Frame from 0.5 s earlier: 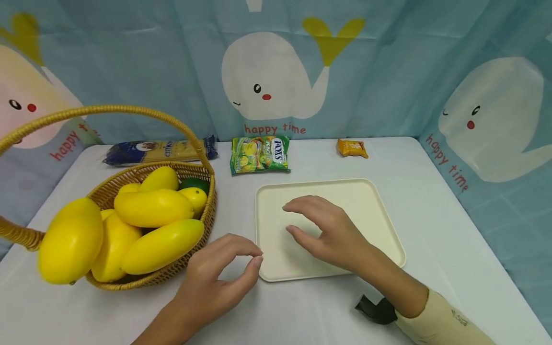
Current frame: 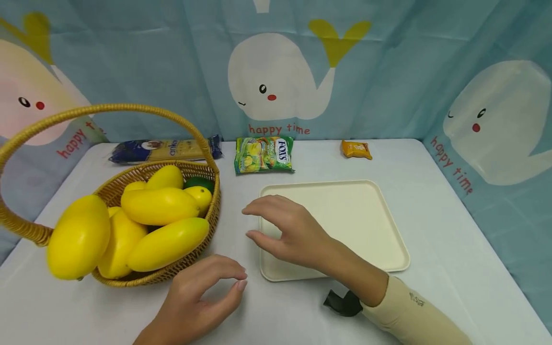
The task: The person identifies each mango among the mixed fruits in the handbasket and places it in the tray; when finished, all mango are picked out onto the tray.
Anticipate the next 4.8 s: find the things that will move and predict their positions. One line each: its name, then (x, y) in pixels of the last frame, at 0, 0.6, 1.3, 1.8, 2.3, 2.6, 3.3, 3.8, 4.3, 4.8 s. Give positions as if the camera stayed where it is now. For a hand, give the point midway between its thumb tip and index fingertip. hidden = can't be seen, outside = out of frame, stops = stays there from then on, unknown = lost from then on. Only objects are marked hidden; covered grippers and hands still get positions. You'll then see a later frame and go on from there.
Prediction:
yellow mango: (168, 244) (168, 244) (168, 244) (168, 244) (167, 246) (169, 243) (182, 235) (216, 210) (252, 194) (268, 195)
left hand: (238, 286) (195, 311) (94, 305) (41, 245) (49, 245) (49, 244) (62, 243) stops
right hand: (239, 226) (196, 231) (186, 234) (182, 235) (179, 237) (179, 241) (183, 227) (206, 192) (241, 172) (258, 175)

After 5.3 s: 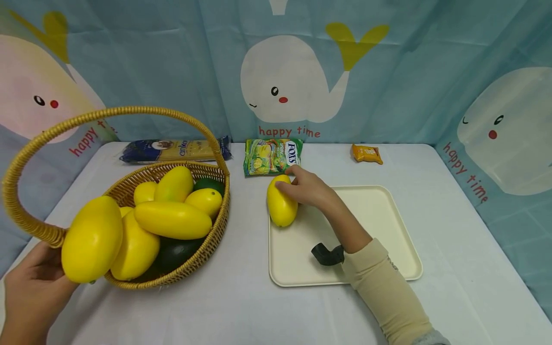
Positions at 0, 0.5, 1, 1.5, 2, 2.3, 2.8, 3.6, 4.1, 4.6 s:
right hand: (274, 180) (276, 180) (279, 179) (275, 188) (276, 181) (277, 180) (274, 172) (107, 248) (55, 281) (53, 266)

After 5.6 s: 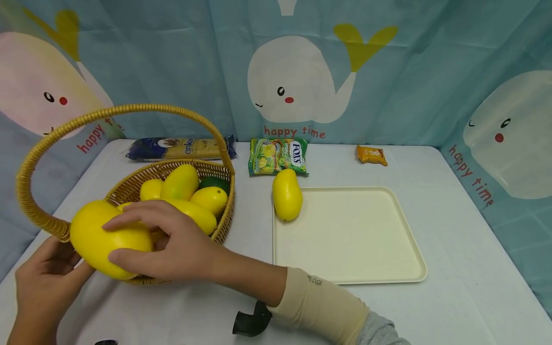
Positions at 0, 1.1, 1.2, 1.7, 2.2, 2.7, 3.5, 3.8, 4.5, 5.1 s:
yellow mango: (110, 240) (157, 214) (161, 213) (197, 198) (235, 190) (267, 185) (318, 176) (321, 185) (315, 190) (317, 193)
right hand: (103, 243) (166, 210) (171, 207) (203, 193) (241, 185) (271, 181) (320, 171) (322, 179) (316, 185) (320, 188)

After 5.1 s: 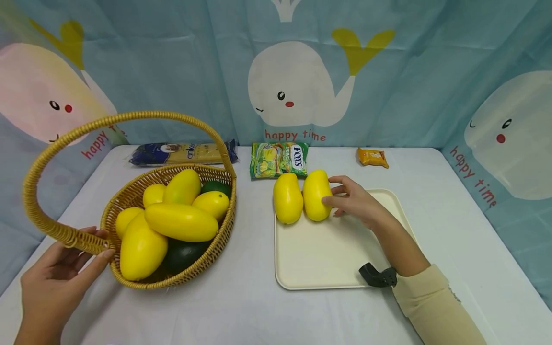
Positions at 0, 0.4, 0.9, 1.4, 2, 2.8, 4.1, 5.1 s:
yellow mango: (181, 222) (181, 222) (181, 222) (181, 222) (182, 222) (179, 220) (199, 204) (251, 189)
right hand: (321, 190) (324, 188) (325, 181) (278, 199) (186, 224) (179, 225) (204, 206) (260, 192)

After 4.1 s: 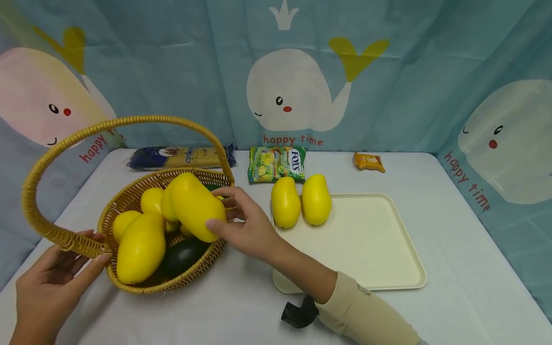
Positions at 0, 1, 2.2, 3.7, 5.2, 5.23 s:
yellow mango: (198, 207) (249, 192) (316, 183) (346, 195) (345, 199) (345, 199)
right hand: (203, 209) (258, 195) (325, 191) (351, 194) stops

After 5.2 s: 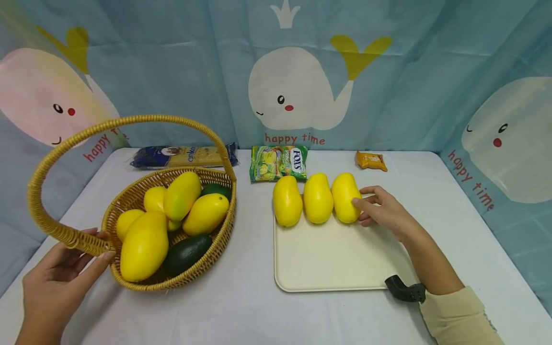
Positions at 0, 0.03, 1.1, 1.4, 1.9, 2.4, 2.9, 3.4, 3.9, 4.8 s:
yellow mango: (144, 246) (144, 246) (144, 246) (144, 246) (144, 246) (144, 246) (144, 246) (144, 246) (142, 247) (137, 233)
right hand: (352, 196) (352, 196) (348, 198) (354, 196) (359, 194) (328, 185) (242, 199) (168, 237) (144, 240) (133, 228)

